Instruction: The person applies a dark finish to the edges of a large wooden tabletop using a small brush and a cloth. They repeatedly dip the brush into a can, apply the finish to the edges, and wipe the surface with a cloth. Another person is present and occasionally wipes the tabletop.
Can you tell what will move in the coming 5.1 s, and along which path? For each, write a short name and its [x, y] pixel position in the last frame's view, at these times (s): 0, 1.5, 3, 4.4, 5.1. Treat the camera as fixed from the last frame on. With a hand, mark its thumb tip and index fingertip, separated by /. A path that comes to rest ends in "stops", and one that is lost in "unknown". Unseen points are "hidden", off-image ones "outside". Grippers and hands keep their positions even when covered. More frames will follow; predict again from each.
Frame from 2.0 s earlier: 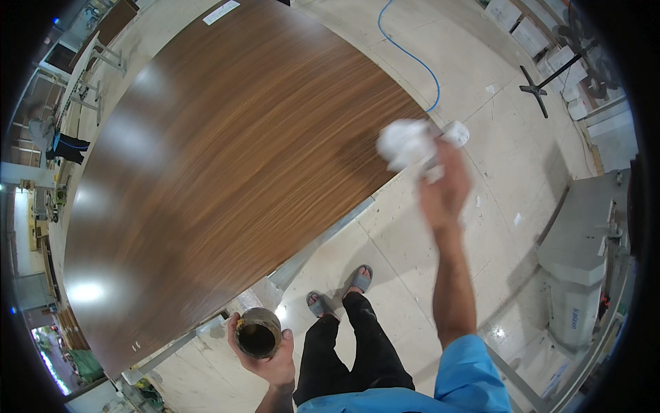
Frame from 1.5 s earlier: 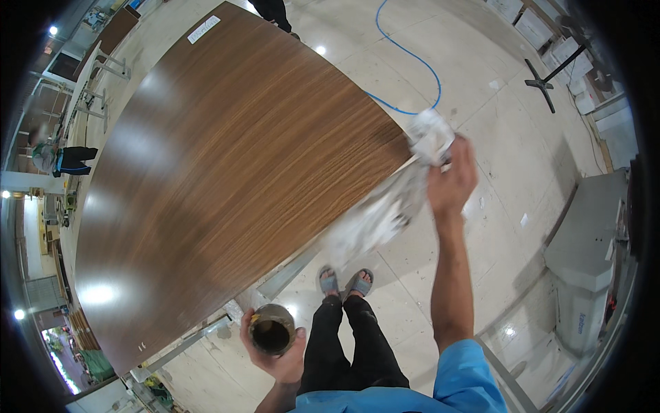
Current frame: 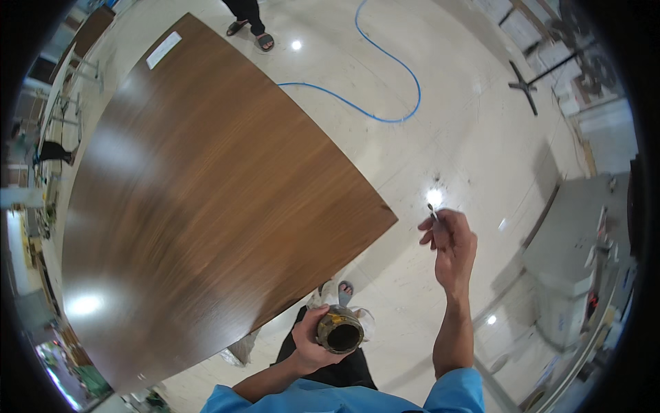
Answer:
small jar of dark finish: [339, 331] [400, 383] outside [409, 308] [379, 113]
stained white cloth: [361, 322] [419, 298] [416, 347] [426, 265] [362, 166]
small thin brush: [433, 214] [366, 160] [364, 193] [385, 173] [390, 75]
left hand: [357, 346]/[326, 309] [406, 355]/[386, 390] [400, 404]/outside [421, 278]/[379, 321] [403, 115]/[334, 124]
right hand: [437, 225]/[433, 218] [378, 158]/[372, 158] [375, 192]/[372, 189] [402, 167]/[395, 167] [399, 60]/[403, 50]

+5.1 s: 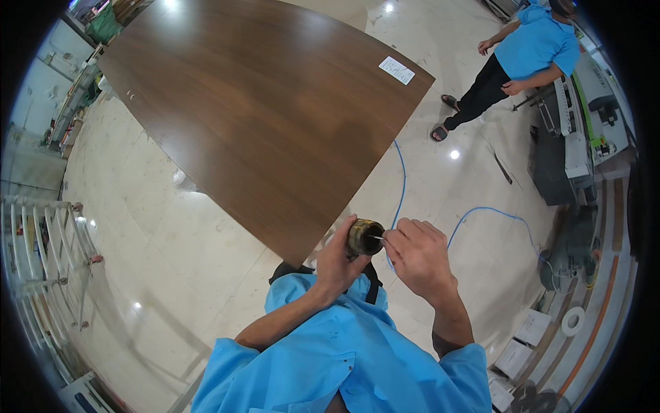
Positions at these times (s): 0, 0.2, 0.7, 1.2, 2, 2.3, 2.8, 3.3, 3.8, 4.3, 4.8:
small jar of dark finish: [365, 236] [386, 198] [379, 195] [382, 212] [380, 233] [381, 233] [383, 233] [381, 229] [377, 224] [384, 200] [380, 213]
stained white cloth: [332, 233] [349, 215] [407, 195] [403, 203] [395, 220] [399, 223] [398, 218] [404, 214] [414, 217] [401, 191] hidden
small thin brush: [378, 237] [407, 198] [424, 149] [414, 138] [399, 133] [400, 137] [397, 142] [389, 160] [386, 161] [407, 187] [408, 211]
left hand: [369, 251]/[352, 212] [393, 210]/[371, 179] [397, 196]/[362, 183] [400, 213]/[365, 199] [396, 234]/[362, 223] [398, 233]/[363, 225] [400, 232]/[366, 223] [397, 229]/[363, 218] [393, 223]/[358, 215] [395, 206]/[365, 190] [391, 219]/[359, 204]
right hand: [390, 241]/[395, 242] [420, 204]/[423, 201] [432, 156]/[430, 155] [420, 145]/[416, 144] [403, 140]/[402, 139] [402, 142]/[404, 140] [398, 146]/[400, 145] [391, 157]/[392, 156] [388, 163]/[388, 163] [421, 186]/[419, 180] [420, 213]/[421, 209]

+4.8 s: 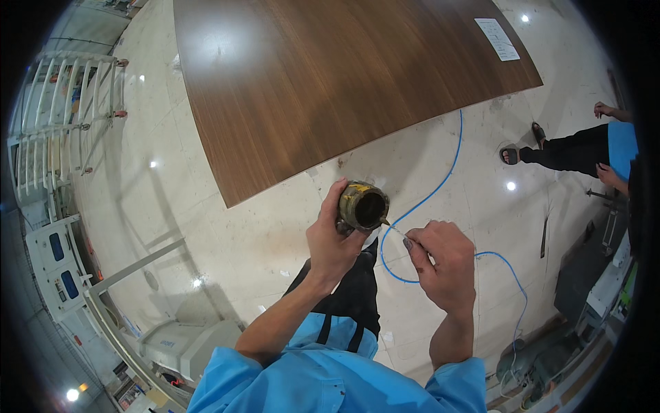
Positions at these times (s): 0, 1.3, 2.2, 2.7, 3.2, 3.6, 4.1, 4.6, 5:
small jar of dark finish: [363, 205] [309, 220] [293, 225] [266, 237] [252, 244] [257, 243] [257, 241] [301, 237] [327, 227]
stained white cloth: hidden [331, 243] [319, 237] [293, 251] [279, 266] [285, 254] [285, 252] [328, 239] [355, 224]
small thin brush: [396, 230] [399, 144] [367, 158] [298, 192] [248, 215] [285, 198] [339, 175] [402, 146] [443, 128]
left hand: [374, 222]/[341, 177] [329, 234]/[300, 202] [312, 236]/[285, 209] [285, 244]/[259, 223] [270, 248]/[248, 233] [275, 248]/[252, 233] [277, 246]/[253, 229] [321, 247]/[291, 219] [349, 238]/[317, 205]
right hand: [410, 243]/[414, 240] [400, 158]/[402, 154] [357, 174]/[365, 175] [301, 196]/[308, 197] [257, 220]/[261, 220] [287, 209]/[291, 209] [340, 185]/[344, 185] [400, 158]/[404, 160] [439, 140]/[445, 143]

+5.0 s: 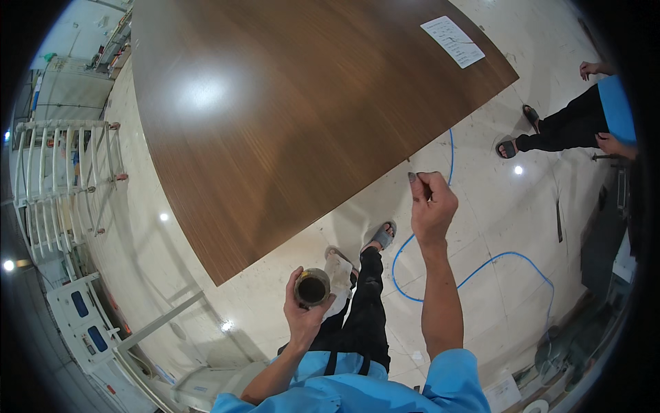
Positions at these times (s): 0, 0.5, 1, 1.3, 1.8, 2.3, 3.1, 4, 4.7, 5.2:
small jar of dark finish: [311, 288] [333, 272] [348, 262] [361, 254] [376, 245] [401, 230] [452, 197] [492, 177] [522, 163] [376, 261]
stained white cloth: [338, 281] [362, 267] [374, 260] [393, 250] [405, 239] [426, 231] [458, 171] [466, 149] [503, 86] [334, 176]
small thin brush: [411, 167] [384, 196] [421, 164] [449, 149] [460, 134] [480, 123] [491, 106] [489, 155] hidden hidden
left hand: [333, 296]/[299, 269] [355, 284]/[320, 252] [373, 272]/[335, 239] [384, 264]/[346, 232] [400, 255]/[361, 222] [424, 242]/[389, 205] [468, 216]/[442, 171] [504, 196]/[481, 148] [530, 189]/[500, 132] [408, 271]/[334, 246]
right hand: [409, 181]/[417, 183] [388, 202]/[399, 204] [427, 174]/[434, 173] [451, 158]/[459, 160] [459, 150]/[466, 153] [482, 129]/[485, 132] [497, 112]/[504, 115] [500, 170]/[484, 168] [510, 107]/[504, 85] [345, 222]/[321, 209]

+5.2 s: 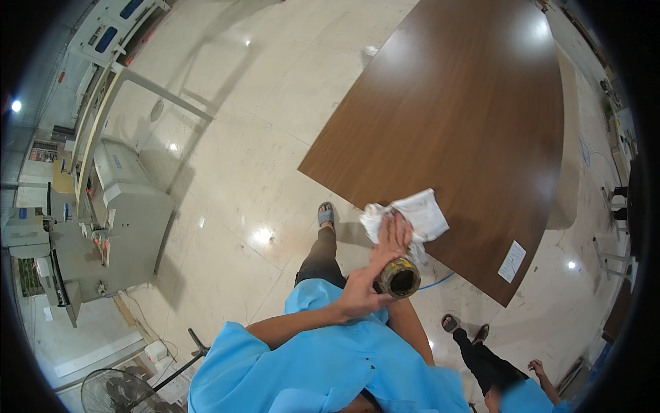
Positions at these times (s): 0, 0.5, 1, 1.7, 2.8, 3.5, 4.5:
small jar of dark finish: [398, 278] [256, 196] [359, 161] [504, 306] [398, 133] [384, 104] [423, 103]
stained white cloth: [408, 219] [256, 164] [448, 240] [484, 320] [455, 109] [473, 51] [424, 93]
small thin brush: hidden [264, 144] hidden hidden [407, 88] hidden [421, 23]
left hand: [399, 297]/[395, 252] [279, 209]/[248, 165] [365, 185]/[366, 134] [496, 322]/[514, 285] [411, 148]/[387, 110] [397, 118]/[376, 83] [430, 114]/[411, 88]
right hand: [379, 237]/[384, 219] [266, 168]/[261, 148] [444, 284]/[458, 272] [491, 320]/[510, 309] [406, 110]/[403, 88] [440, 46]/[443, 33] [413, 38]/[420, 19]

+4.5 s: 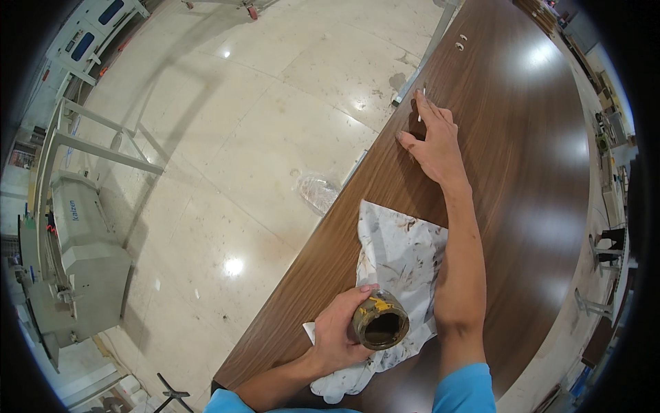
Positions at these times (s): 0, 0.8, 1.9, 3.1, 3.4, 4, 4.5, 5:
small jar of dark finish: [379, 321] [387, 336] [379, 332] [316, 315] [250, 379] outside outside outside
stained white cloth: [392, 279] [392, 279] [392, 279] [359, 334] [319, 370] outside outside outside
small thin brush: [422, 103] [419, 101] [424, 103] hidden hidden outside outside outside
left hand: [388, 333]/[368, 289] [388, 342]/[383, 303] [382, 344]/[376, 303] [338, 329]/[303, 292] [275, 390]/[244, 365] outside outside outside
right hand: [400, 136]/[420, 94] [394, 138]/[418, 94] [404, 139]/[425, 94] [353, 347]/[391, 299] [328, 382]/[344, 366] outside outside outside

